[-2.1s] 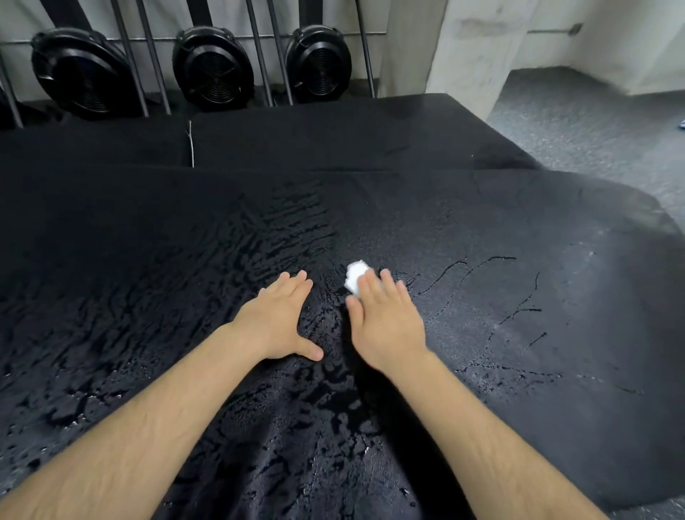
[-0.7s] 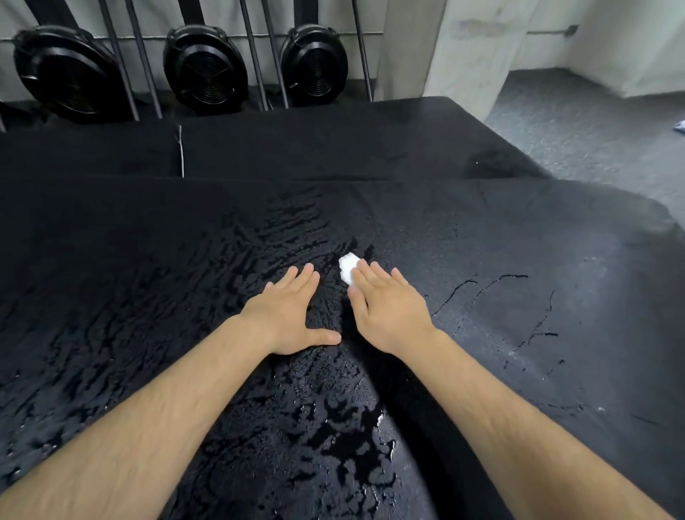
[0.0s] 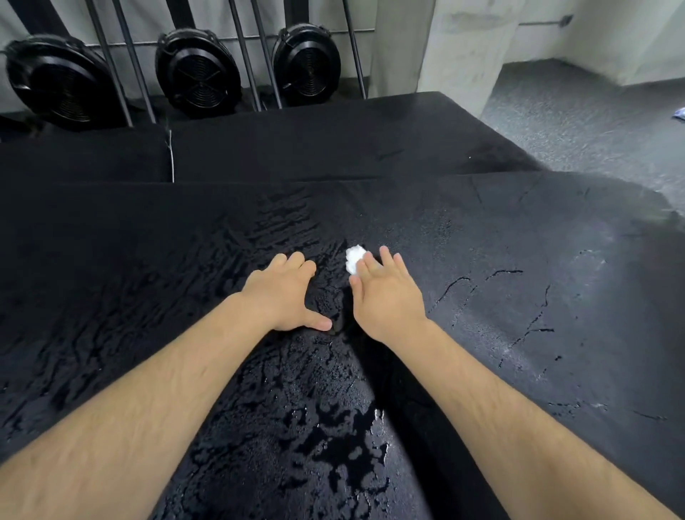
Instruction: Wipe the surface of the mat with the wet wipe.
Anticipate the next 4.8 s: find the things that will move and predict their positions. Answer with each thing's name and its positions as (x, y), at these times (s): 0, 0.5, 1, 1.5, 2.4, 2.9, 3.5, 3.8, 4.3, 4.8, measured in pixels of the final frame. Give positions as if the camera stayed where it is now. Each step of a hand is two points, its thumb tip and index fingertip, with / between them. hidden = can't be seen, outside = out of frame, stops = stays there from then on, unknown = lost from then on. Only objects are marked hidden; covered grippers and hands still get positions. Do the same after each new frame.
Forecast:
white wet wipe: (355, 259) (350, 265) (344, 246) (339, 230) (336, 218) (321, 203) (319, 204) (332, 193) (353, 190) (370, 198)
left hand: (334, 324)/(313, 271) (332, 325)/(312, 271) (332, 324)/(314, 266) (329, 328)/(305, 239) (326, 286)/(311, 232) (326, 287)/(305, 219) (324, 286)/(304, 216) (324, 287)/(307, 216) (323, 286)/(334, 216) (323, 285)/(335, 217)
right hand: (356, 274)/(365, 259) (333, 292)/(351, 283) (341, 264)/(346, 246) (328, 246)/(337, 232) (339, 228)/(339, 230) (319, 214)/(315, 211) (323, 212)/(320, 213) (330, 204)/(333, 209) (351, 207)/(351, 204) (374, 212)/(370, 208)

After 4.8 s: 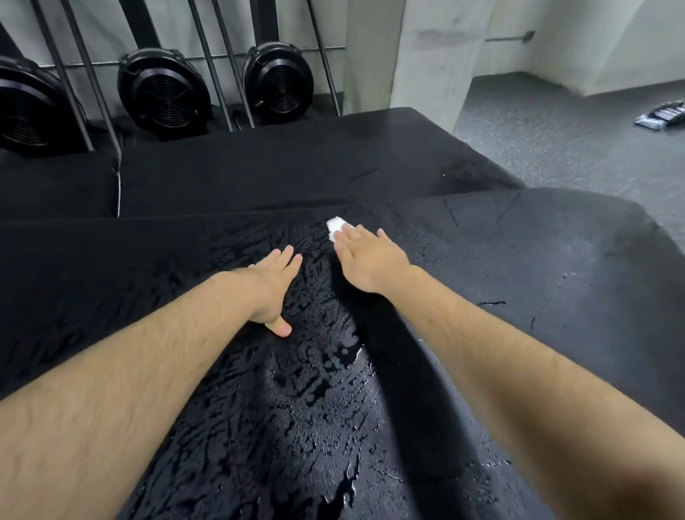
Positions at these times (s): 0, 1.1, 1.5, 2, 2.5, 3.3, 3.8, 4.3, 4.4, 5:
white wet wipe: (337, 227) (344, 277) (340, 301) (333, 338) (362, 324) (351, 351) (338, 398) (331, 414) (321, 451) (367, 425)
left hand: (286, 331)/(299, 250) (319, 339)/(319, 284) (322, 348)/(316, 293) (317, 359)/(306, 311) (325, 396)/(309, 332) (313, 402)/(303, 343) (313, 407)/(316, 356) (301, 417)/(315, 363) (294, 437)/(313, 375) (296, 463)/(311, 401)
right hand: (341, 243)/(339, 237) (343, 300)/(343, 281) (335, 328)/(337, 314) (339, 378)/(334, 350) (368, 355)/(363, 327) (340, 395)/(347, 359) (347, 447)/(346, 408) (335, 464)/(333, 423) outside/(315, 466) (376, 477)/(368, 427)

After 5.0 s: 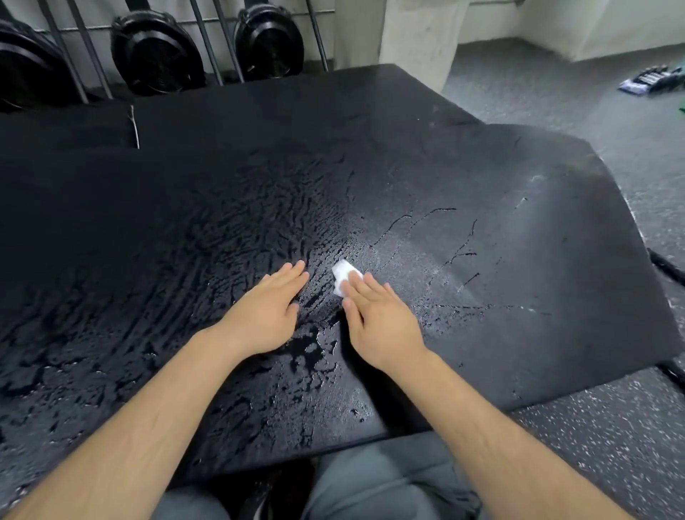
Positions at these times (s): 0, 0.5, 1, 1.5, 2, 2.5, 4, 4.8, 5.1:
white wet wipe: (345, 274) (318, 328) (335, 339) (332, 347) (315, 406) (370, 403) (385, 322) (358, 308) (350, 290)
left hand: (295, 298)/(305, 262) (298, 309)/(305, 272) (304, 345)/(323, 309) (299, 355)/(320, 318) (297, 357)/(321, 320) (300, 367)/(318, 326) (351, 351)/(356, 318) (343, 348)/(337, 291) (344, 347)/(337, 293)
right hand: (350, 299)/(346, 283) (322, 368)/(321, 345) (345, 367)/(340, 346) (334, 382)/(334, 373) (329, 414)/(327, 418) (380, 407)/(372, 407) (392, 336)/(384, 335) (374, 324)/(360, 322) (364, 303)/(351, 300)

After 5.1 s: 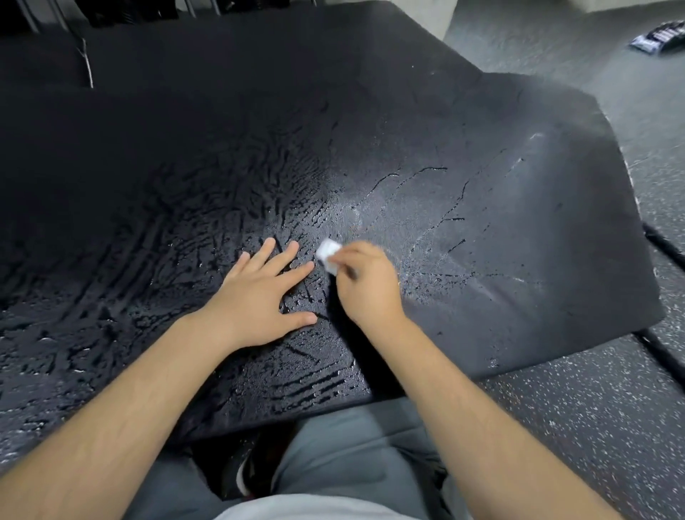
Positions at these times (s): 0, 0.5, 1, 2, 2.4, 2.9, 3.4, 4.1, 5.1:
white wet wipe: (329, 254) (340, 264) (325, 210) (325, 179) (339, 153) (315, 151) (307, 146) (314, 134) (294, 121)
left hand: (319, 314)/(314, 257) (325, 276)/(323, 206) (325, 272)/(309, 194) (313, 236)/(311, 170) (314, 236)/(298, 163) (316, 235)/(297, 164) (304, 226)/(300, 168) (302, 193)/(289, 135) (301, 194)/(287, 133)
right hand: (343, 268)/(330, 265) (362, 280)/(342, 272) (350, 233)/(331, 224) (338, 196)/(331, 198) (346, 164)/(344, 162) (310, 167)/(309, 161) (319, 146)/(312, 150) (323, 137)/(318, 135) (295, 129)/(297, 138)

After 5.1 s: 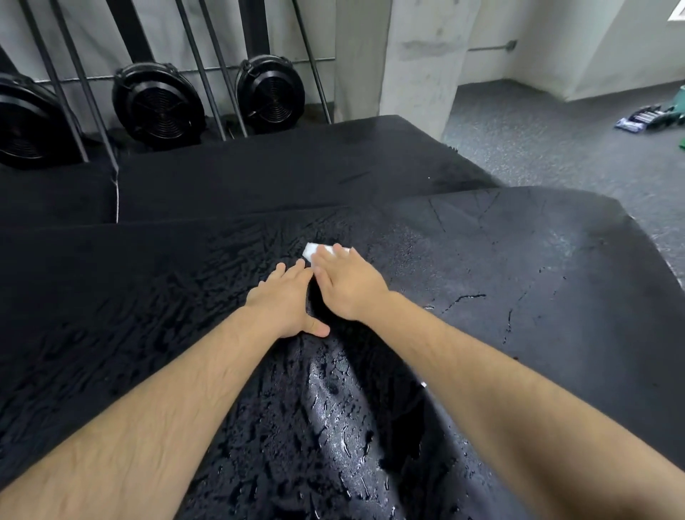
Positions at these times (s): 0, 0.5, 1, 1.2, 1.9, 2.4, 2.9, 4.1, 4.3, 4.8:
white wet wipe: (318, 252) (319, 234) (322, 238) (329, 221) (348, 224) (345, 223) (314, 212) (196, 237) (206, 231) (201, 249)
large black mat: (280, 373) (280, 373) (280, 373) (280, 373) (280, 373) (308, 344) (303, 336) (247, 364) stops
left hand: (326, 333)/(310, 262) (331, 305)/(309, 257) (330, 304)/(310, 247) (331, 303)/(310, 242) (336, 252)/(317, 238) (326, 226)/(296, 205) (293, 220)/(271, 194) (181, 292)/(168, 252) stops
right hand: (320, 264)/(320, 265) (324, 243)/(320, 243) (325, 247)/(325, 250) (336, 231)/(336, 222) (364, 228)/(354, 227) (347, 215)/(354, 200) (312, 203)/(324, 189) (212, 239)/(202, 236) (221, 238)/(208, 227) (203, 246)/(200, 245)

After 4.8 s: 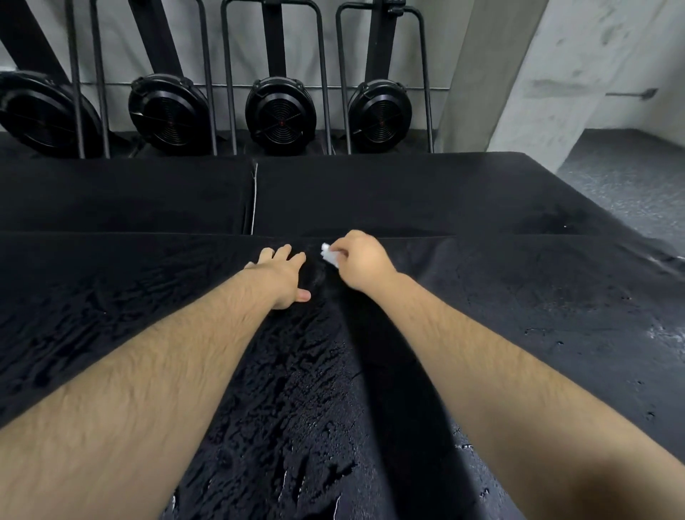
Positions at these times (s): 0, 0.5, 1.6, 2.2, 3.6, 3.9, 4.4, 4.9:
white wet wipe: (331, 255) (315, 288) (305, 356) (343, 326) (334, 384) (305, 428) (354, 414) outside
left hand: (306, 293)/(300, 251) (311, 336)/(295, 288) (292, 371)/(306, 310) (300, 396)/(303, 324) (288, 434)/(297, 359) (287, 434)/(296, 359) (291, 479)/(296, 394) (292, 487)/(293, 402)
right hand: (335, 253)/(329, 251) (323, 286)/(315, 290) (309, 355)/(311, 359) (360, 327)/(347, 323) (348, 382)/(336, 380) (325, 429)/(309, 420) (367, 417)/(355, 408) outside

